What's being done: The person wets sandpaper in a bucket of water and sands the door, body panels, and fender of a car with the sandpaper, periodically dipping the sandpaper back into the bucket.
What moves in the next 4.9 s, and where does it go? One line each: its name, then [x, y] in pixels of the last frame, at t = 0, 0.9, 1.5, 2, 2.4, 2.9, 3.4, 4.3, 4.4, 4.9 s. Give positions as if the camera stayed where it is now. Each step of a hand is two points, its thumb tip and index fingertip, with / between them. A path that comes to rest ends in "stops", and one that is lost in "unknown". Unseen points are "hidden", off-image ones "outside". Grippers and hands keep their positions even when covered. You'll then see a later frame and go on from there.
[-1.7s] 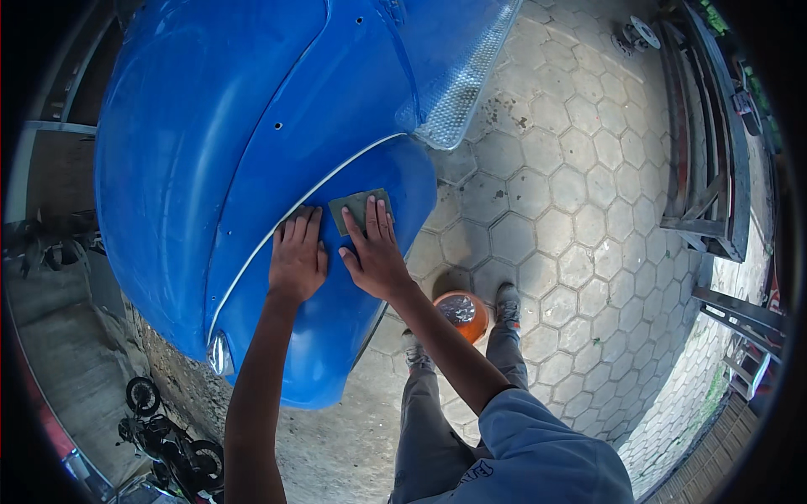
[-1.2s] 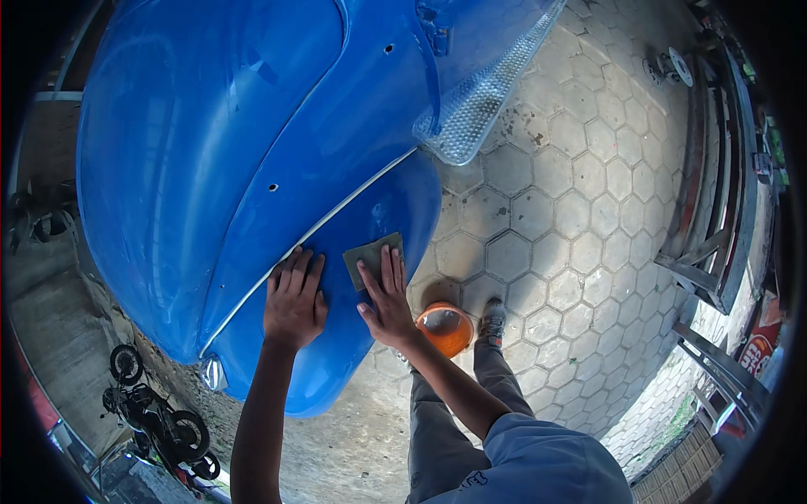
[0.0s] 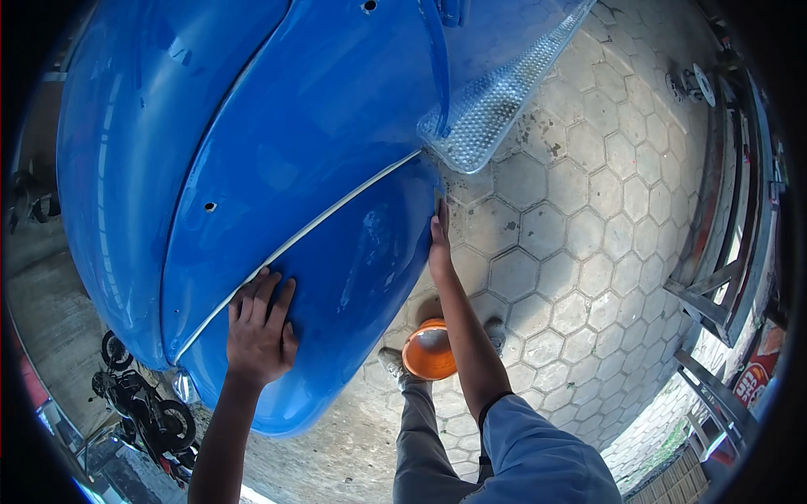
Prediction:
grey-green sandpaper sheet: [439, 210] [457, 212] [413, 249] [416, 264] [410, 276] [446, 246] [418, 248] [352, 302] [356, 305] [340, 356]
small folded sandpaper piece: [251, 287] [267, 273] [252, 279] [256, 277] [264, 275] [278, 270] [274, 270] [261, 268] [265, 270] [267, 273]
left hand: [290, 327]/[288, 284] [291, 313]/[292, 269] [285, 313]/[286, 272] [287, 311]/[290, 269] [292, 314]/[293, 273] [294, 319]/[296, 277] [301, 314]/[299, 271] [293, 307]/[292, 269] stops
right hand: [439, 229]/[438, 211] [446, 222]/[439, 196] [402, 277]/[419, 241] [449, 296]/[454, 268] [412, 269]/[428, 246] [440, 233]/[454, 224] [410, 255]/[437, 227] [340, 308]/[381, 281] [345, 311]/[381, 279] [333, 360]/[351, 322]

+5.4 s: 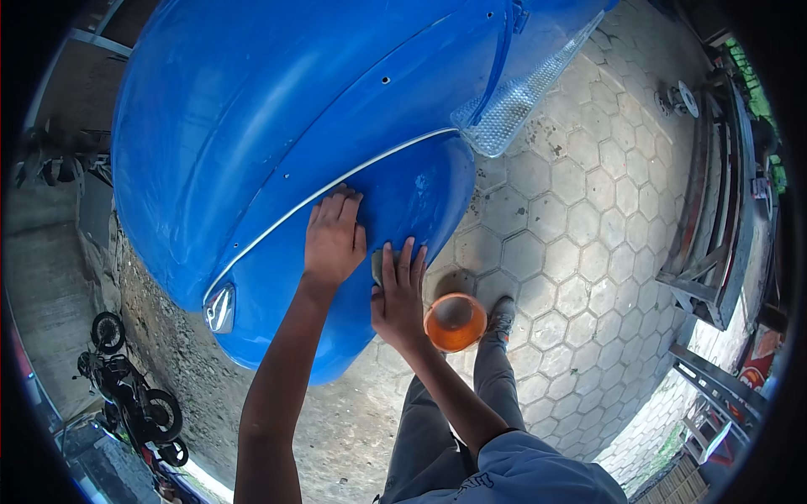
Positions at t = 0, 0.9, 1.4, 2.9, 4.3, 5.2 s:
grey-green sandpaper sheet: [383, 266] [396, 201] [324, 241] [334, 314] [426, 271] [317, 310]
left hand: [352, 229]/[352, 197] [284, 294]/[277, 263] [284, 294]/[274, 262] [276, 288]/[268, 260] [282, 287]/[272, 258] [291, 286]/[279, 257]
right hand: [381, 288]/[389, 247] [410, 212]/[396, 184] [340, 244]/[323, 223] [353, 318]/[334, 299] [397, 280]/[436, 269] [325, 333]/[328, 298]

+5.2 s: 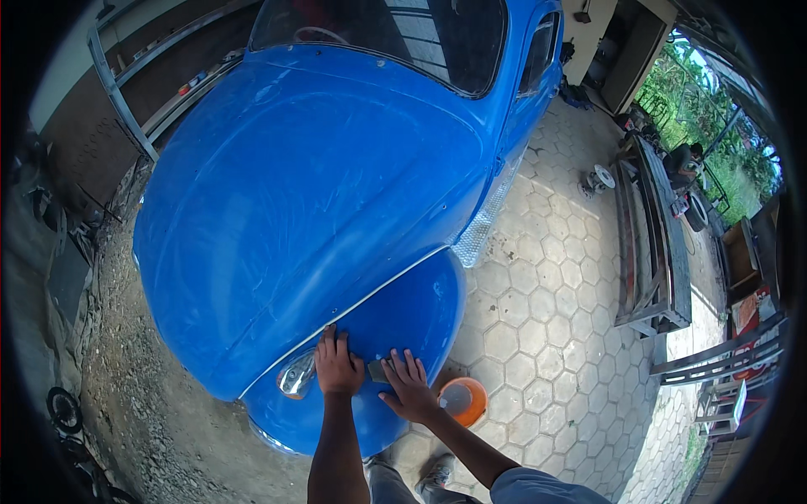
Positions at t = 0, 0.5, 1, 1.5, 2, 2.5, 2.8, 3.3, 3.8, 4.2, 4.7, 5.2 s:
grey-green sandpaper sheet: [380, 370] [379, 325] [375, 316] [392, 336] [361, 355] [347, 354] [443, 285] [382, 318] [383, 351] [385, 385] [389, 358] [434, 371]
left hand: [352, 356]/[343, 332] [353, 350]/[343, 328] [340, 377]/[323, 354] [340, 379]/[324, 356] unknown
right hand: [383, 393]/[387, 360] [389, 329]/[390, 302] [366, 323]/[379, 294] [396, 340]/[380, 323] [371, 361]/[358, 349] [362, 355]/[348, 338] [429, 294]/[430, 276] [394, 326]/[377, 313] [401, 356]/[389, 343] [388, 397]/[381, 377] [395, 373]/[390, 351] [440, 378]/[444, 373]

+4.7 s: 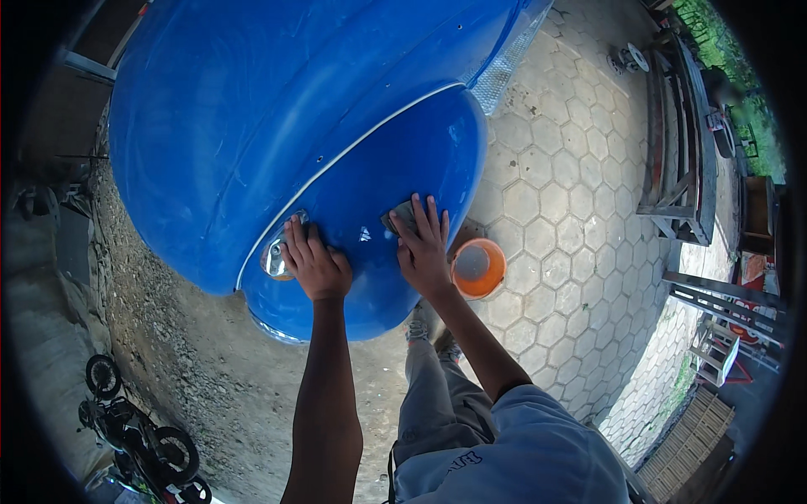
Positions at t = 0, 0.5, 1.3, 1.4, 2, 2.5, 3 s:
grey-green sandpaper sheet: [401, 217] [457, 233] [474, 270] [479, 267] [468, 289] [503, 280] [539, 294]
left hand: [330, 246]/[310, 222] [334, 244]/[315, 219] [460, 281]/[461, 270] [464, 283]/[466, 273] [450, 288]/[446, 284] [461, 302]/[460, 300] [441, 341]/[445, 335]
right hand: [409, 235]/[402, 207] [465, 243]/[470, 237] [478, 270]/[478, 269] [476, 266]/[476, 265] [473, 284]/[475, 282] [512, 285]/[514, 281] [546, 296]/[548, 291]

